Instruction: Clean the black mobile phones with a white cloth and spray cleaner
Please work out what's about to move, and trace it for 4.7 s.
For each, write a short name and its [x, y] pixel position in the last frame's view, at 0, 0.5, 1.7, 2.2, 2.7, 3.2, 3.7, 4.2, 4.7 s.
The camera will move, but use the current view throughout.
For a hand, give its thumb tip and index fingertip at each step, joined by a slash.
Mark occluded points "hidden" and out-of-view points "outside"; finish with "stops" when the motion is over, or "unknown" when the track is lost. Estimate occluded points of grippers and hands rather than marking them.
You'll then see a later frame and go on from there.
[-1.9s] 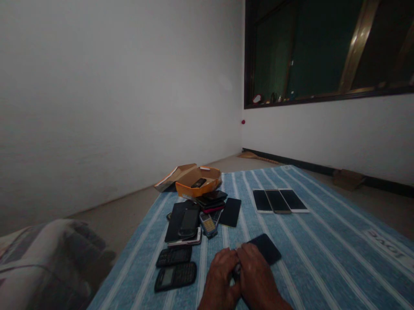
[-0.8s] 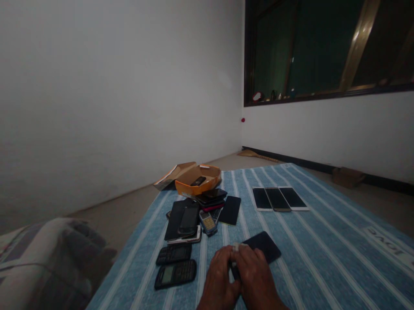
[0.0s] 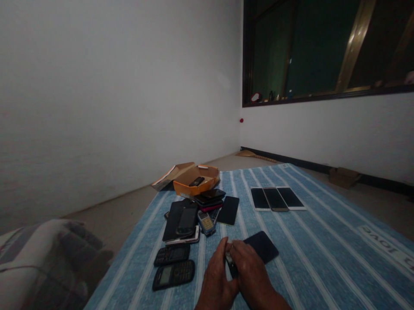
white cloth: [229, 256] [229, 258] hidden [229, 264] [229, 266] [230, 264] [231, 254] [238, 243] [245, 242]
left hand: [239, 274]/[227, 239] [239, 275]/[227, 236] [239, 276]/[231, 243] [235, 278]/[232, 247] [236, 277]/[231, 245] [238, 277]/[231, 245] [237, 272]/[231, 243] [234, 278]/[229, 244] [232, 280]/[232, 246]

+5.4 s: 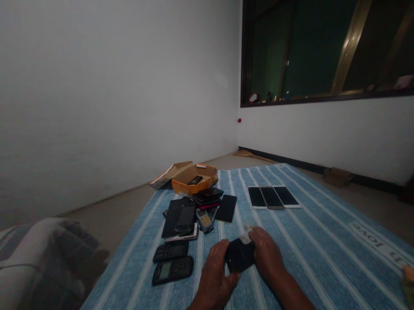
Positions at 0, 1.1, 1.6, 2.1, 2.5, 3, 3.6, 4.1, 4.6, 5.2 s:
white cloth: [246, 236] [258, 244] [237, 260] [258, 252] [254, 261] [254, 265] [237, 276] [238, 276] [237, 274] [266, 246]
right hand: [260, 243]/[245, 234] [271, 256]/[256, 242] [253, 268]/[238, 260] [274, 260]/[255, 249] [267, 263]/[251, 258] [263, 264]/[247, 264] [242, 274]/[231, 271] [239, 274]/[232, 272] [243, 273]/[233, 272] [274, 247]/[267, 254]

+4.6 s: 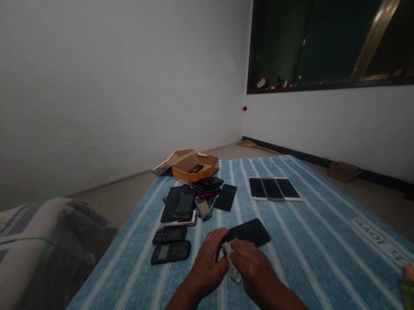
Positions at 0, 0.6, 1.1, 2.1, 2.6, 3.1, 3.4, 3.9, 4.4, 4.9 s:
white cloth: [232, 260] [262, 235] [256, 240] [225, 266] [224, 245] [225, 239] [233, 234] [247, 224] [240, 228] [232, 237]
left hand: [221, 260]/[227, 232] [224, 259]/[229, 232] [224, 260]/[228, 233] [224, 239]/[227, 228] [224, 237]/[224, 226] [226, 239]/[224, 226] [230, 247]/[225, 227] [233, 261]/[228, 229] [229, 260]/[229, 231] [229, 259]/[228, 230]
right hand: [237, 259]/[227, 258] [270, 237]/[262, 243] [264, 242]/[258, 246] [231, 258]/[217, 245] [225, 241]/[217, 237] [227, 239]/[222, 242] [239, 234]/[233, 235] [255, 227]/[247, 227] [248, 230]/[241, 232] [240, 236]/[233, 236]

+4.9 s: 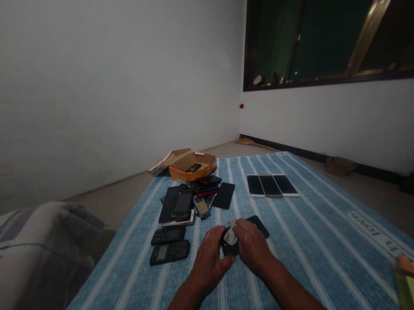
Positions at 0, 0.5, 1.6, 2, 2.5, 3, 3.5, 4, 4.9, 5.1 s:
white cloth: [231, 235] [226, 242] [224, 246] [223, 246] [222, 247] [223, 249] [222, 246] [234, 227] [227, 238] [236, 227]
right hand: [239, 233]/[232, 233] [233, 240]/[225, 239] [226, 242]/[220, 239] [226, 243]/[218, 239] [225, 243]/[217, 238] [225, 244]/[217, 238] [224, 242]/[218, 238] [243, 227]/[235, 227] [235, 236]/[229, 237] [246, 229]/[238, 229]

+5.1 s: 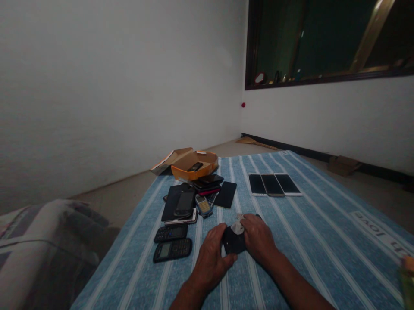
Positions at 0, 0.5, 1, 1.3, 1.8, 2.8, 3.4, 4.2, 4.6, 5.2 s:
white cloth: [237, 226] [232, 233] [248, 218] [238, 227] [239, 227] [240, 223] [231, 236] [233, 243] [247, 243] [243, 247]
right hand: [248, 227]/[239, 227] [242, 233]/[233, 233] [257, 223]/[248, 220] [250, 229]/[240, 226] [250, 229]/[240, 227] [252, 227]/[241, 219] [244, 235]/[233, 233] [249, 250]/[236, 240] [262, 251]/[248, 240] [258, 251]/[242, 244]

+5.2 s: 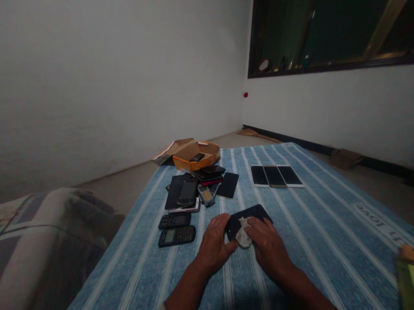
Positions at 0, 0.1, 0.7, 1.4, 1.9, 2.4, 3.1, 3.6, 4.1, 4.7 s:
white cloth: [244, 234] [247, 232] [257, 219] [226, 226] [230, 219] [232, 218] [233, 219] [240, 213] [243, 209] [244, 209]
right hand: [258, 238]/[242, 232] [260, 235]/[245, 229] [268, 225]/[257, 216] [231, 225]/[223, 222] [237, 220]/[231, 219] [239, 221]/[232, 219] [243, 220]/[236, 218] [249, 217]/[242, 215] [252, 214]/[244, 212] [252, 214]/[245, 213]

